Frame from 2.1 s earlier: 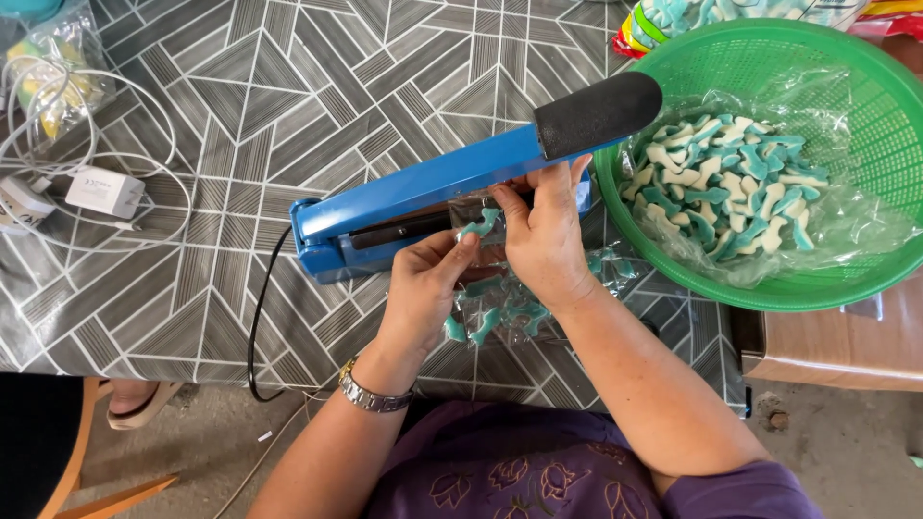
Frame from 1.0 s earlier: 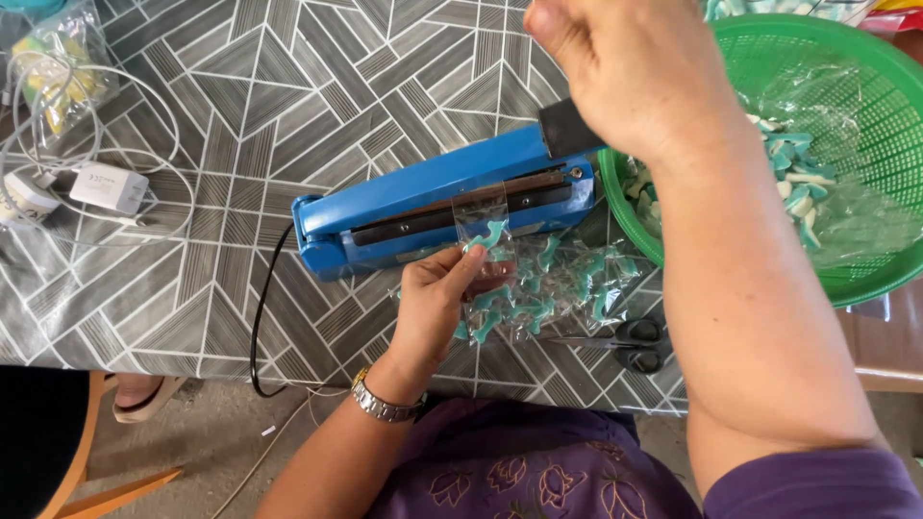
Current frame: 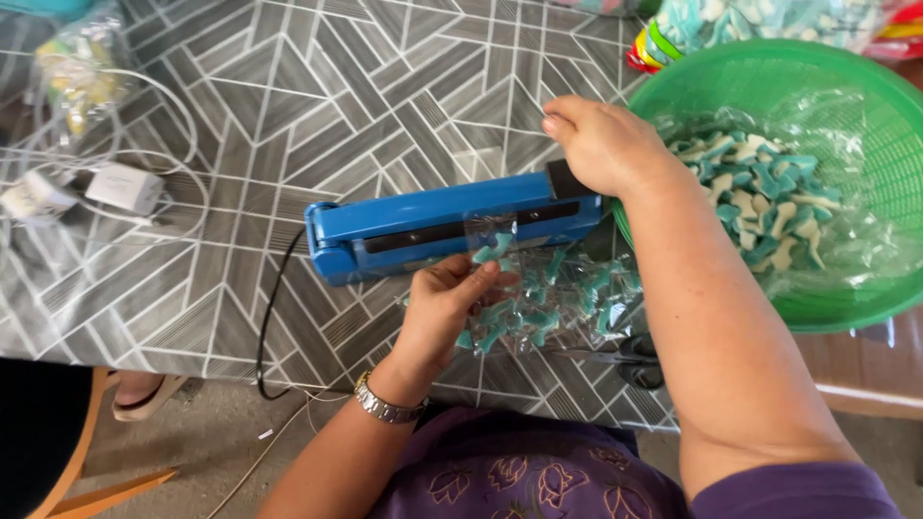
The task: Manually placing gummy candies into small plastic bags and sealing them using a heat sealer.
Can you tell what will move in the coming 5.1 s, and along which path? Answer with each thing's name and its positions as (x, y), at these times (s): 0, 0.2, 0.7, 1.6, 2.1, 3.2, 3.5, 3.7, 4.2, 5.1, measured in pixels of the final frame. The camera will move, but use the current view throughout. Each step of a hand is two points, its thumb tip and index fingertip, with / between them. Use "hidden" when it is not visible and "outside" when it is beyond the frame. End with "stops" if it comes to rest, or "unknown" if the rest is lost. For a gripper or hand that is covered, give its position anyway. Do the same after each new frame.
blue heat sealer with black handle: (461, 218) (464, 218) (464, 215) (461, 215) (467, 210) (472, 200) stops
left hand: (496, 265)/(505, 267) (499, 264)/(500, 261) (495, 265)/(501, 270) (501, 284)/(507, 267) (494, 277)/(501, 273) (497, 281)/(499, 269) (490, 283)/(493, 269) (497, 284)/(503, 263) (500, 289)/(510, 257) (498, 274)/(507, 253)
right hand: (549, 118)/(549, 103) (555, 123)/(546, 121) (554, 123)/(552, 118) (558, 118)/(550, 118) (639, 59)/(613, 93) (466, 302)/(488, 204) (479, 291)/(519, 192) (491, 274)/(539, 193) (520, 207)/(537, 155) (520, 199)/(534, 195)

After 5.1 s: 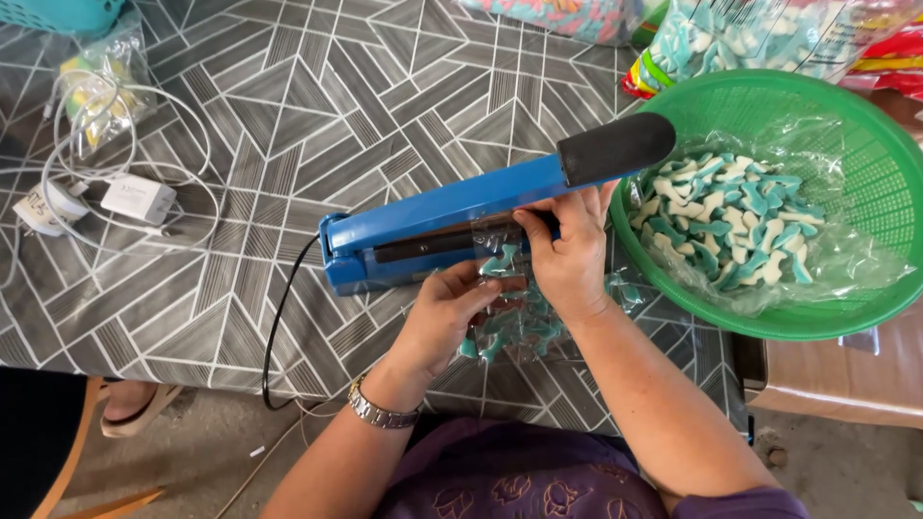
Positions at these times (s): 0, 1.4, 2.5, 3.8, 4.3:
small clear plastic bag: hidden (509, 248) (529, 273) (527, 273) (531, 283)
blue and white gummy candy: hidden hidden hidden (718, 226) (570, 271)
left hand: (500, 282)/(509, 262) (515, 305)/(507, 277) (488, 302)/(504, 299) (524, 279)/(521, 269) (539, 299)/(534, 272)
right hand: (522, 210)/(535, 207) (523, 278)/(552, 215) (544, 316)/(571, 267) (716, 249)/(724, 223) (596, 270)/(588, 264)

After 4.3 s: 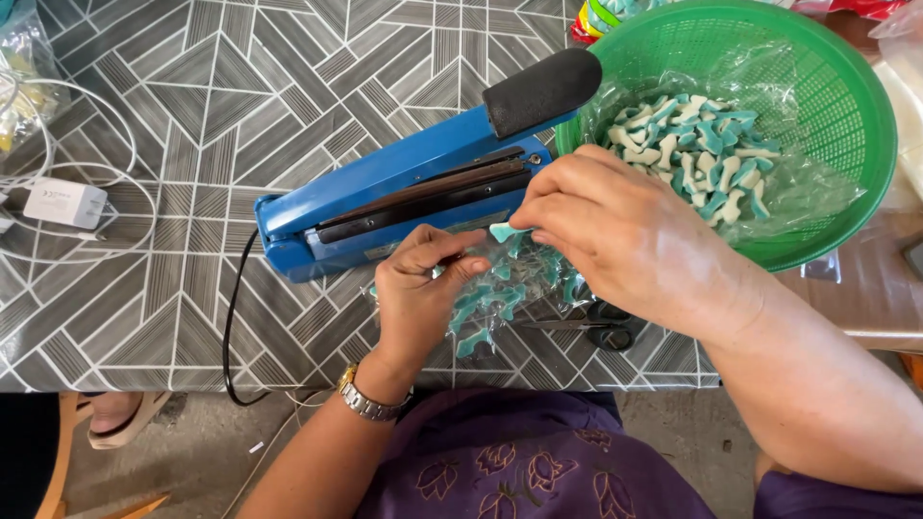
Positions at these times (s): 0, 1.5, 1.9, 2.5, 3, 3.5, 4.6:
small clear plastic bag: (479, 248) (469, 250) (465, 247) (454, 252) (442, 249) (438, 251) (431, 215)
blue and white gummy candy: (505, 231) (475, 251) (465, 249) (457, 252) (447, 258) (442, 262) (438, 231)
left hand: (489, 263)/(482, 236) (471, 245)/(471, 235) (449, 243)/(455, 232) (433, 251)/(387, 212) (424, 248)/(382, 214) (416, 264)/(398, 251) (454, 240)/(453, 244)
right hand: (531, 226)/(522, 221) (482, 247)/(485, 247) (483, 244)/(481, 220) (464, 245)/(474, 192) (465, 229)/(484, 197) (455, 237)/(478, 208) (467, 196)/(480, 169)

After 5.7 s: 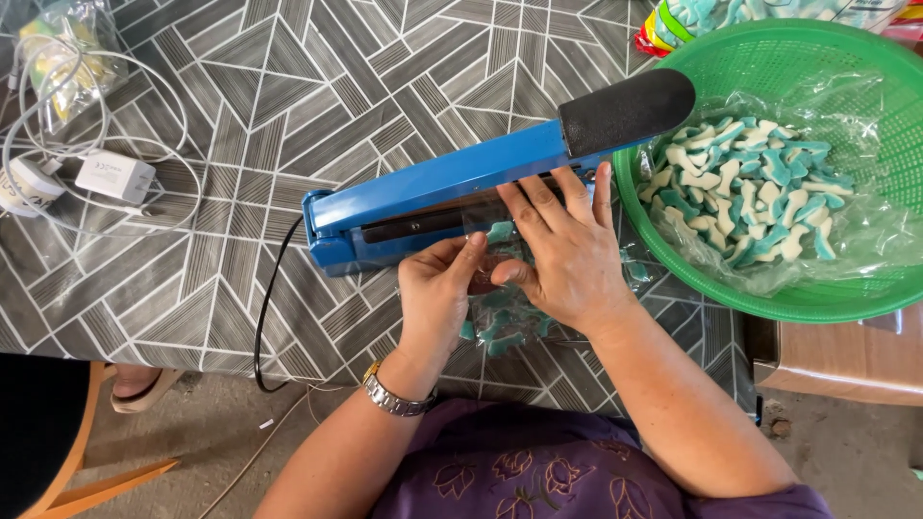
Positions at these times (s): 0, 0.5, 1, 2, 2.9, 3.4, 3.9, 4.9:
blue heat sealer with black handle: (473, 185) (473, 185) (469, 192) (461, 203) (463, 208) (456, 208) (455, 206) (463, 205)
left hand: (486, 232)/(492, 240) (486, 232)/(491, 240) (486, 234)/(498, 242) (485, 234)/(499, 245) (500, 261)/(504, 263) (492, 263)/(500, 260) (491, 254)/(506, 261) (498, 257)/(506, 255)

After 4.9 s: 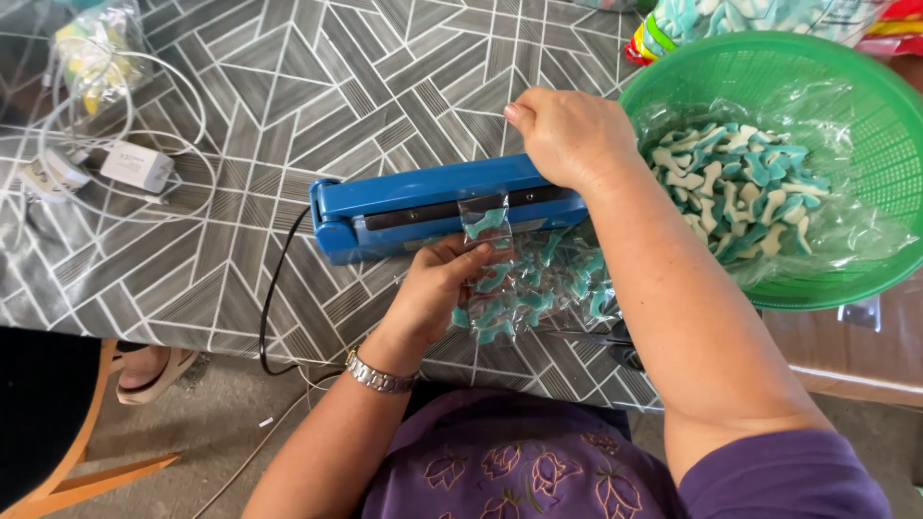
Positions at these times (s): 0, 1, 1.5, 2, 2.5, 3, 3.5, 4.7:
blue heat sealer with black handle: (459, 199) (464, 178) stops
left hand: (490, 246)/(499, 245) (479, 246)/(479, 251) (482, 230)/(492, 252) (476, 235)/(488, 256) (476, 235)/(488, 254) (485, 233)/(494, 251) (480, 237)/(487, 254) (487, 248)/(496, 254)
right hand: (510, 101)/(522, 116) (468, 266)/(500, 176) (441, 279)/(466, 183) (453, 270)/(471, 181) (470, 257)/(493, 180) (517, 177)/(510, 172) (507, 179)/(510, 186) (500, 190)/(502, 197)

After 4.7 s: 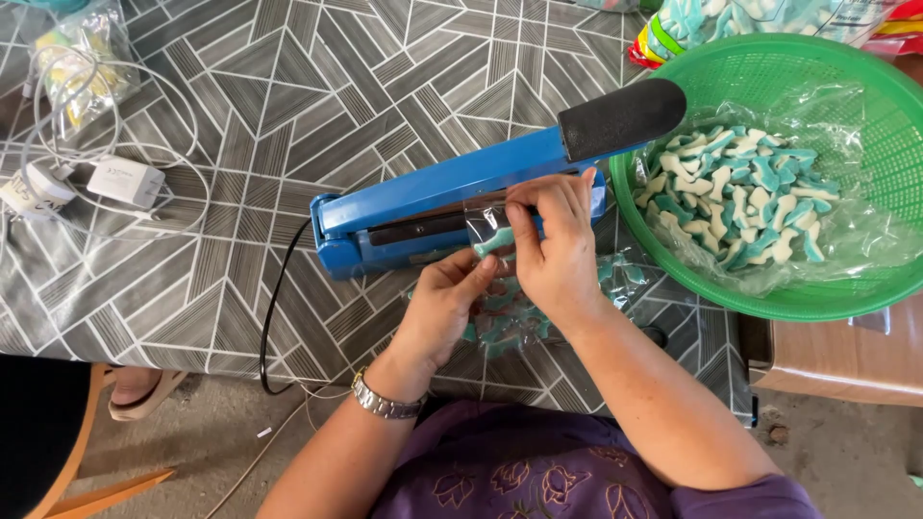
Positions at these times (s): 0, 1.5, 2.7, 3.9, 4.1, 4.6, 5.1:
small clear plastic bag: (492, 232) (599, 286) hidden hidden hidden hidden hidden
empty clear plastic bag: hidden hidden (869, 297) outside (581, 276) (573, 337) (519, 361)
left hand: (495, 259)/(503, 264) (531, 314)/(599, 310) (543, 401)/(567, 365) (583, 398)/(592, 348) (587, 334)/(592, 281) (564, 350)/(580, 346) (458, 321)/(470, 298)
right hand: (510, 202)/(511, 208) (648, 370)/(643, 341) (847, 315)/(848, 303) outside (606, 437)/(587, 420) (582, 331)/(588, 293) (535, 364)/(532, 365)

